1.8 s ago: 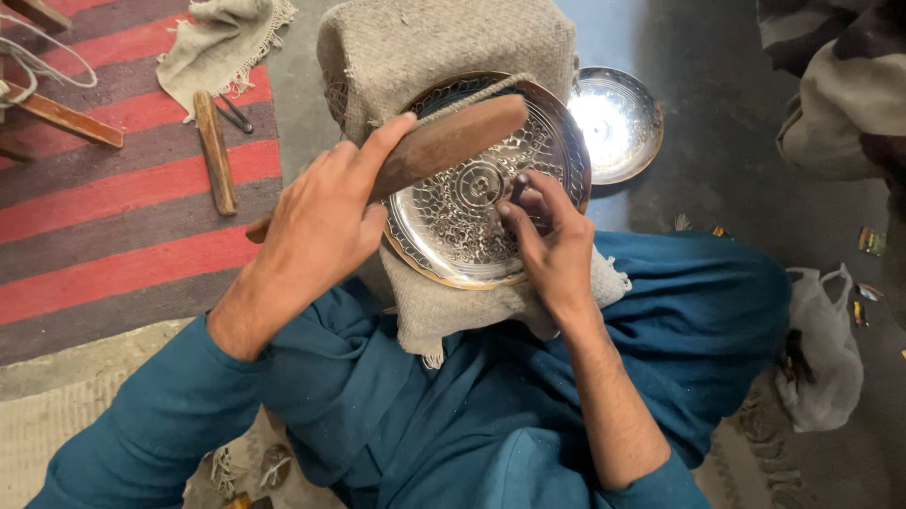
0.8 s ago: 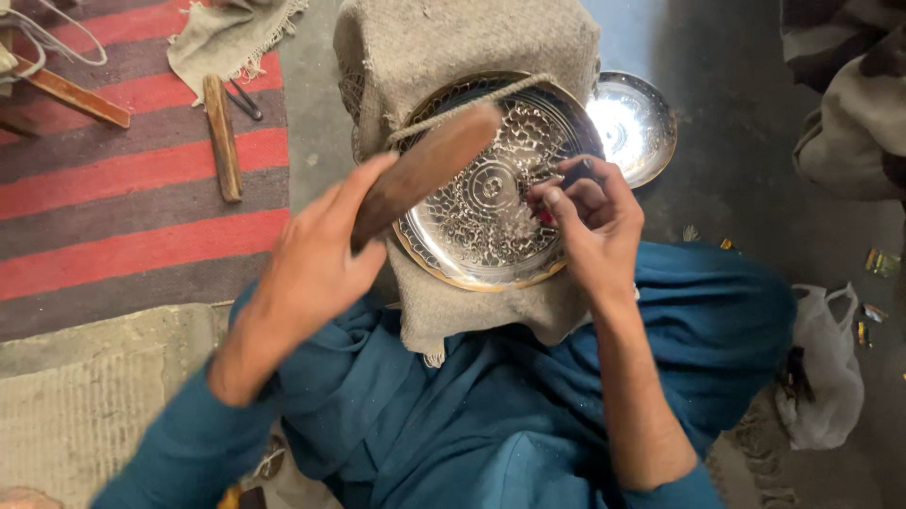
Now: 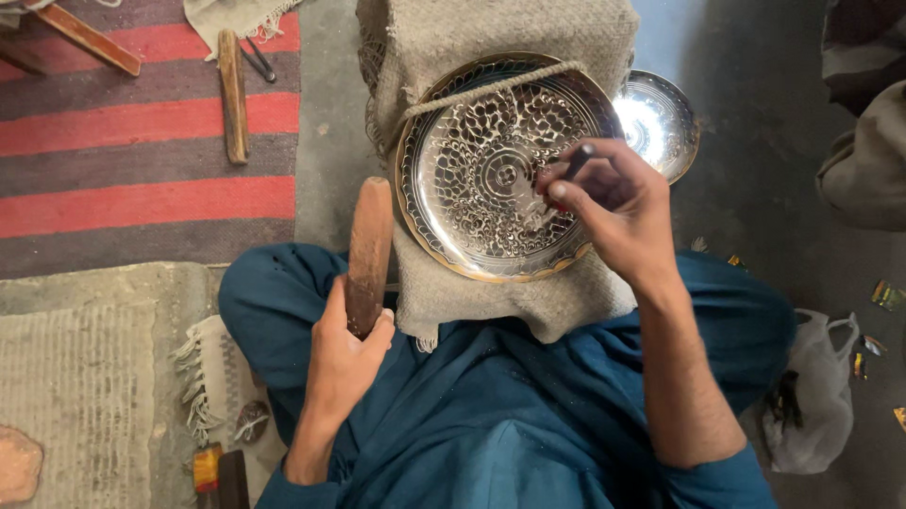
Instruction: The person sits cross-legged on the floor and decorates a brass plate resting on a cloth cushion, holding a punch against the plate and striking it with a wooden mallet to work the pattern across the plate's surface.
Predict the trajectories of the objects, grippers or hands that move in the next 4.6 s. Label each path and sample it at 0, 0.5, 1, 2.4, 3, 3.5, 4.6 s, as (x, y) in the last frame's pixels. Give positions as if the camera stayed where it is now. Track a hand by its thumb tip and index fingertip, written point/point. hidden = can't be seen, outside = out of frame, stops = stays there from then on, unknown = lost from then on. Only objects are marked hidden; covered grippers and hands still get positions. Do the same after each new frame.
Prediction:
wooden mallet: (367, 276) (367, 233) (382, 158) (374, 242) (372, 246) (374, 223) (373, 227)
small metal punch: (569, 170) (639, 154) (676, 99) (493, 201) stops
left hand: (388, 313)/(371, 284) (400, 269)/(372, 245) (405, 205)/(380, 172) (368, 285)/(359, 210) (355, 268)/(372, 202) (366, 262)/(355, 186) (357, 249)/(373, 185)
right hand: (555, 186)/(562, 154) (622, 163)/(641, 134) (647, 103)/(683, 80) (491, 224)/(485, 185) (488, 227)/(485, 194) (493, 226)/(486, 193) (490, 227)/(487, 201)

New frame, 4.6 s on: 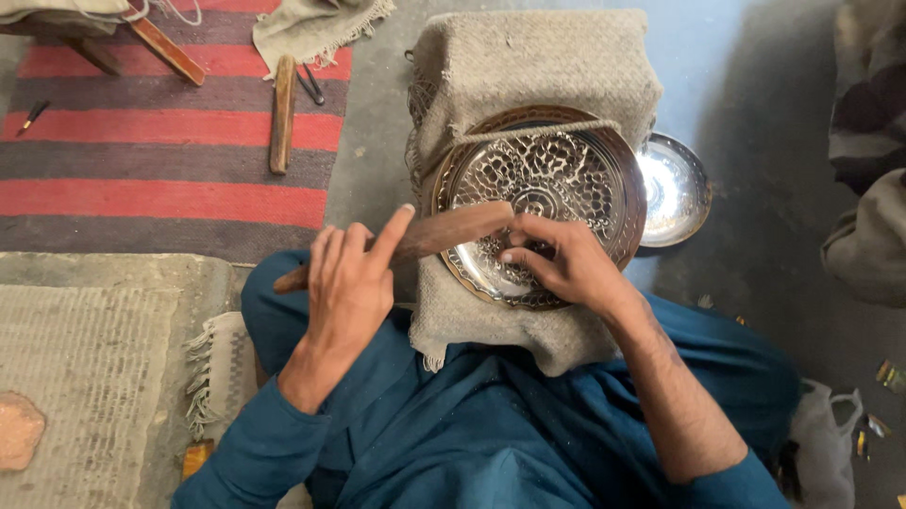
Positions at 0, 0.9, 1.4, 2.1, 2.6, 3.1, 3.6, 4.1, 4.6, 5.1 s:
wooden mallet: (398, 245) (394, 227) (388, 249) (384, 289) (399, 231) (392, 217) (409, 231) (409, 226) (398, 239) (371, 235)
small metal punch: (511, 235) (508, 229) (528, 208) (507, 218) stops
left hand: (379, 264)/(404, 205) (395, 270)/(379, 192) (370, 289)/(373, 221) (398, 326)/(378, 275) (398, 275)/(384, 200) (392, 265)/(372, 184) (390, 264)/(403, 196) (392, 263)/(394, 191) (381, 259)/(404, 198) (409, 280)/(387, 218)
right hand: (507, 258)/(507, 234) (505, 253)/(507, 219) (523, 223)/(523, 217) (512, 238)/(506, 205) (511, 244)/(506, 208) (509, 238)/(508, 201) (511, 236)/(511, 199) (508, 236)/(508, 205) (507, 238)/(509, 211) (513, 238)/(507, 203)

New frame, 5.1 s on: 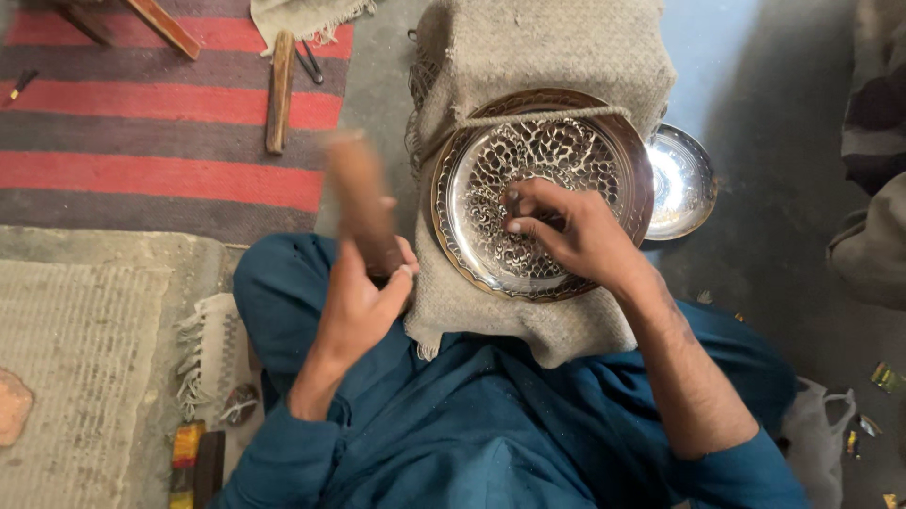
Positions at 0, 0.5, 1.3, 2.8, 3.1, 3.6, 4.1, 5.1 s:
wooden mallet: (368, 219) (413, 230) (409, 223) (399, 212) (399, 224) (423, 221) (421, 175) (413, 197)
small metal punch: (511, 205) (510, 211) (513, 206) (513, 208) (514, 206) (534, 209) stops
left hand: (405, 267)/(385, 202) (401, 272)/(401, 192) (387, 256)/(402, 186) (392, 244)/(386, 171) (375, 248)/(404, 181) (410, 264)/(416, 194) (403, 218)/(414, 137) (396, 194)/(450, 145)
right hand: (513, 227)/(508, 192) (514, 232)/(507, 198) (512, 228)/(514, 197) (513, 229)/(514, 195) (515, 230)/(516, 203) (531, 232)/(538, 200) stops

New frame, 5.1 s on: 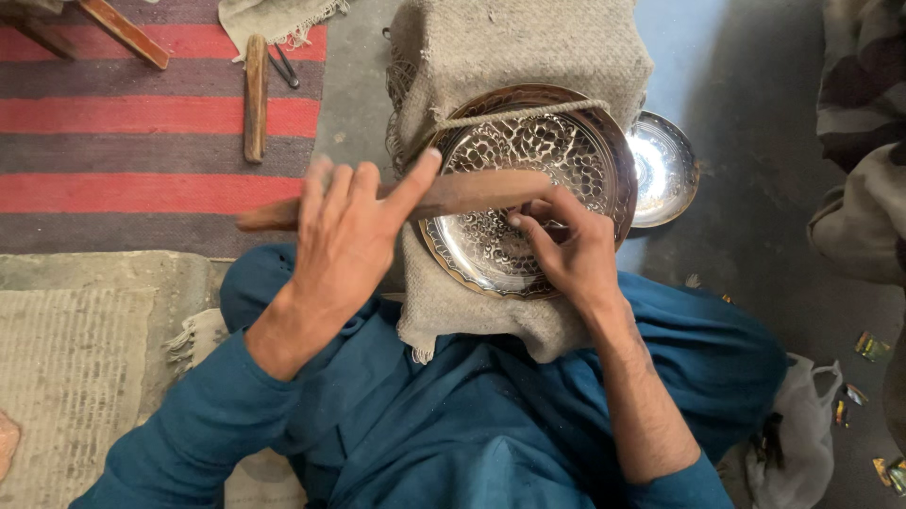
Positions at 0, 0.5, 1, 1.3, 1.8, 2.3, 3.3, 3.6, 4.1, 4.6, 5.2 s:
wooden mallet: (398, 201) (419, 185) (395, 196) (389, 196) (423, 200) (402, 194) (403, 186) (440, 176) (403, 182) (395, 174) (429, 170)
small metal punch: (520, 211) (525, 203) (524, 208) (533, 202) (540, 217) (537, 227) (538, 220) (542, 212) (539, 215) (545, 212) (555, 227)
left hand: (380, 199)/(432, 146) (400, 222)/(420, 143) (376, 200)/(425, 149) (376, 211)/(411, 148) (399, 238)/(431, 161) (382, 196)/(453, 152) (399, 181)/(453, 140) (408, 212)/(445, 136) (390, 176)/(447, 133) (380, 177)/(432, 127) (413, 190)/(470, 129)
right hand: (518, 220)/(523, 192) (521, 221)/(528, 186) (521, 223)/(525, 189) (525, 222)/(532, 191) (531, 230)/(538, 202) (528, 232)/(537, 213) (527, 227)/(540, 205) (529, 228)/(545, 198) (526, 227)/(540, 199) (529, 228)/(542, 200) (538, 237)/(554, 215)

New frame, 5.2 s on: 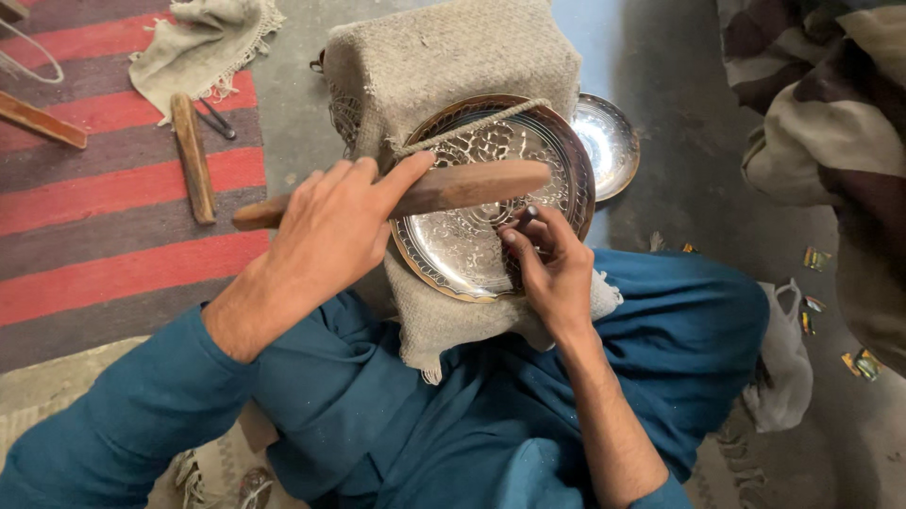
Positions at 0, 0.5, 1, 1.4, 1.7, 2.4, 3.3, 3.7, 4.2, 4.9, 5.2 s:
wooden mallet: (396, 195) (384, 173) (413, 176) (417, 175) (393, 182) (425, 173) (416, 194) (409, 189) (367, 169) (416, 178) (396, 180)
left hand: (384, 217)/(427, 148) (396, 174)/(450, 135) (389, 200)/(442, 130) (400, 189)/(457, 132) (396, 180)/(447, 140) (396, 195)/(442, 133) (387, 228)/(424, 160) (387, 216)/(443, 146) (391, 177)/(437, 139) (411, 181)/(475, 138) (405, 183)/(462, 144)
right hand: (511, 233)/(520, 210) (509, 236)/(521, 210) (511, 229)/(524, 210) (510, 230)/(525, 208) (507, 228)/(518, 214) (505, 229)/(518, 205) (512, 242)/(524, 219) (511, 242)/(529, 220) (511, 238)/(529, 220) (509, 238)/(528, 220) (507, 235)/(524, 227)

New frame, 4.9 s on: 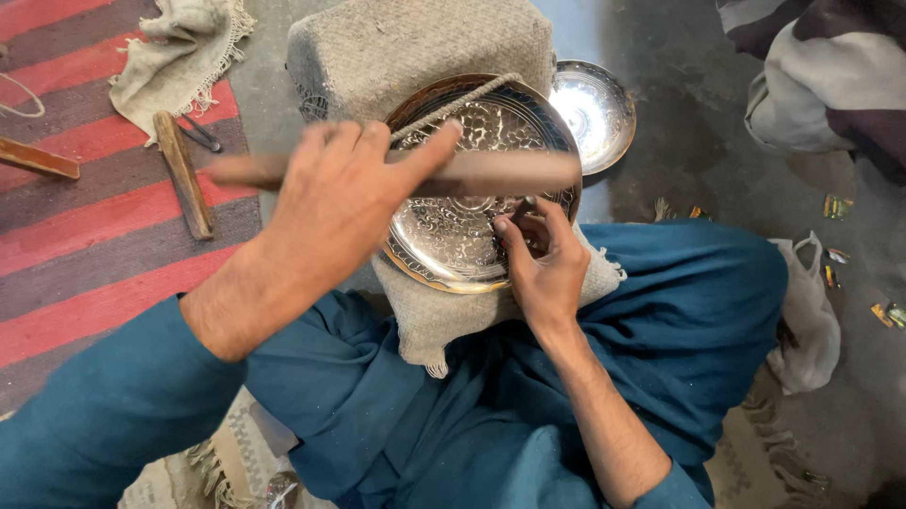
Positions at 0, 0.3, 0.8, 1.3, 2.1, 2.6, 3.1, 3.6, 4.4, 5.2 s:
wooden mallet: (394, 173) (372, 178) (402, 167) (374, 172) (393, 188) (412, 164) (401, 172) (415, 174) (411, 172) (408, 157)
left hand: (389, 176)/(449, 124) (384, 180)/(436, 131) (391, 196)/(433, 120) (375, 169)/(433, 126) (374, 221)/(416, 144) (391, 201)/(432, 120) (381, 203)/(432, 124) (390, 197)/(441, 128) (384, 183)/(433, 131) (391, 197)/(431, 121)

